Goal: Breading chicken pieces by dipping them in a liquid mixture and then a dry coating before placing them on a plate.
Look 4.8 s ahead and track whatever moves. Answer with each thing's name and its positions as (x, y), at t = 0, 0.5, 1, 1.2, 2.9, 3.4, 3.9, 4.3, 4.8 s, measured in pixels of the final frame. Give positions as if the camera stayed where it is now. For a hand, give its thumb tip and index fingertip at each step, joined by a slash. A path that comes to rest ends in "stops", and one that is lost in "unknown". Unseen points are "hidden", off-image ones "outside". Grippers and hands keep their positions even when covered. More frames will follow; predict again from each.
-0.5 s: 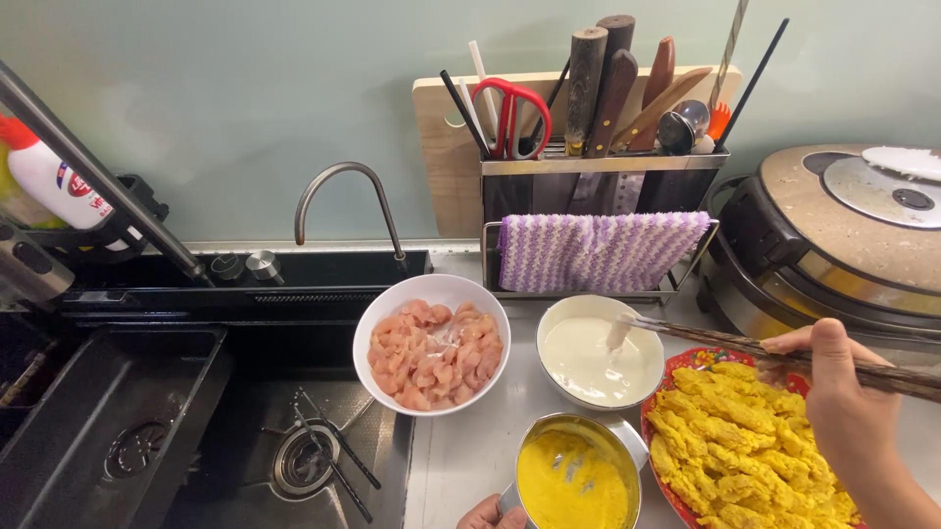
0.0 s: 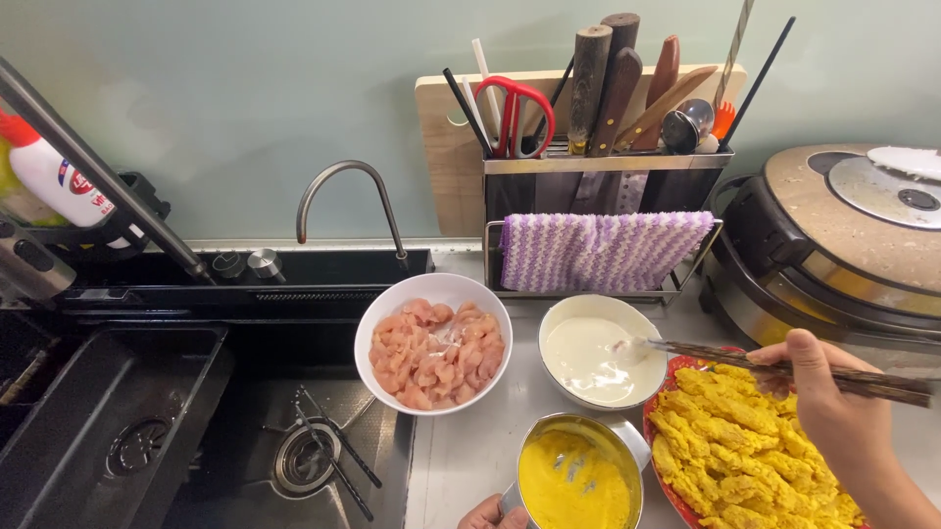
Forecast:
pair of dark wooden chopsticks: (779, 369) (795, 362) (804, 376) (802, 374) (594, 278) stops
chicken piece: (626, 351) (636, 336) (641, 352) (646, 349) (557, 473) (557, 473) (557, 480) hidden hidden
right hand: (791, 333)/(756, 359) (854, 324)/(798, 358) (847, 342)/(798, 374) (862, 343)/(805, 374) (597, 375)/(586, 396) outside (550, 499)/(542, 465) (563, 506)/(547, 468) (564, 506)/(546, 482)

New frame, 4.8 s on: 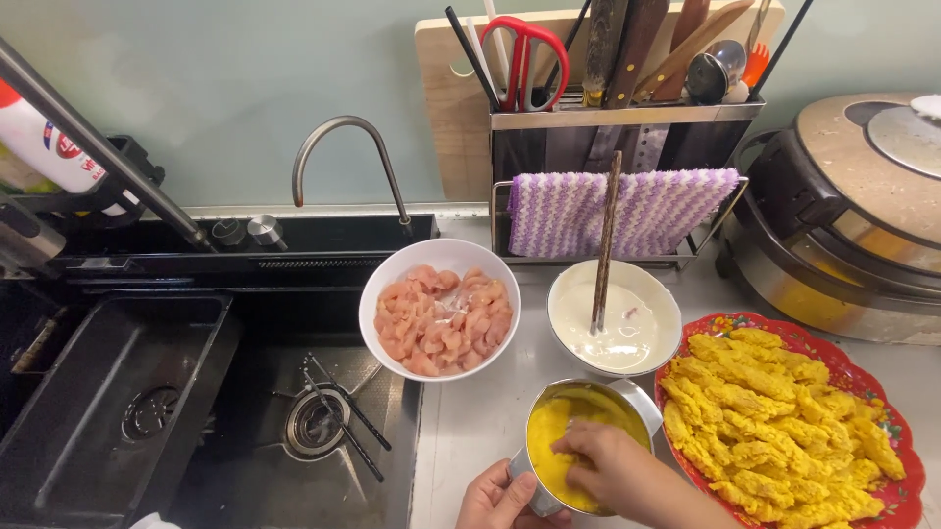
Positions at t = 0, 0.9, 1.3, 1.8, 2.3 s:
right hand: (571, 470)/(554, 447) (571, 471)/(553, 438) (568, 470)/(553, 445) (563, 463)/(548, 435) (574, 444)/(553, 414)

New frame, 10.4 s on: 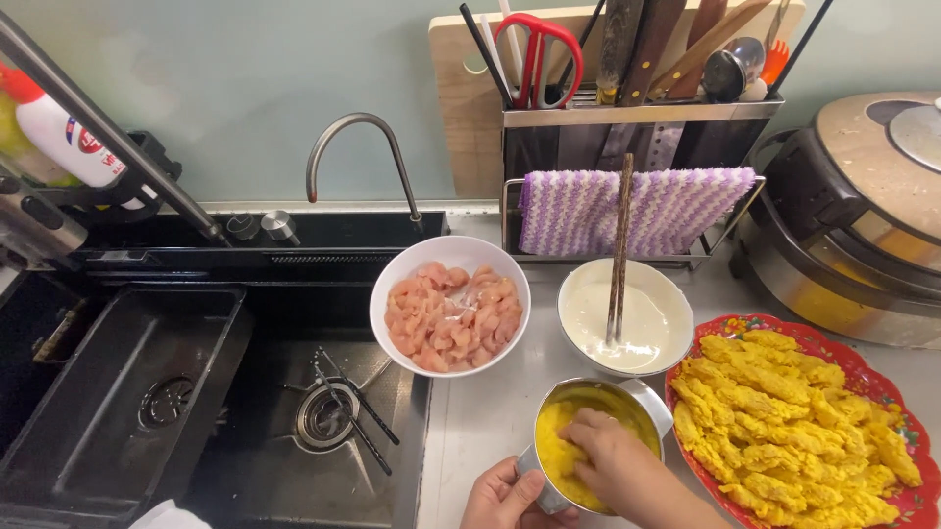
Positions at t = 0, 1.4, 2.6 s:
right hand: (575, 462)/(561, 434) (585, 486)/(563, 444) (574, 464)/(554, 439)

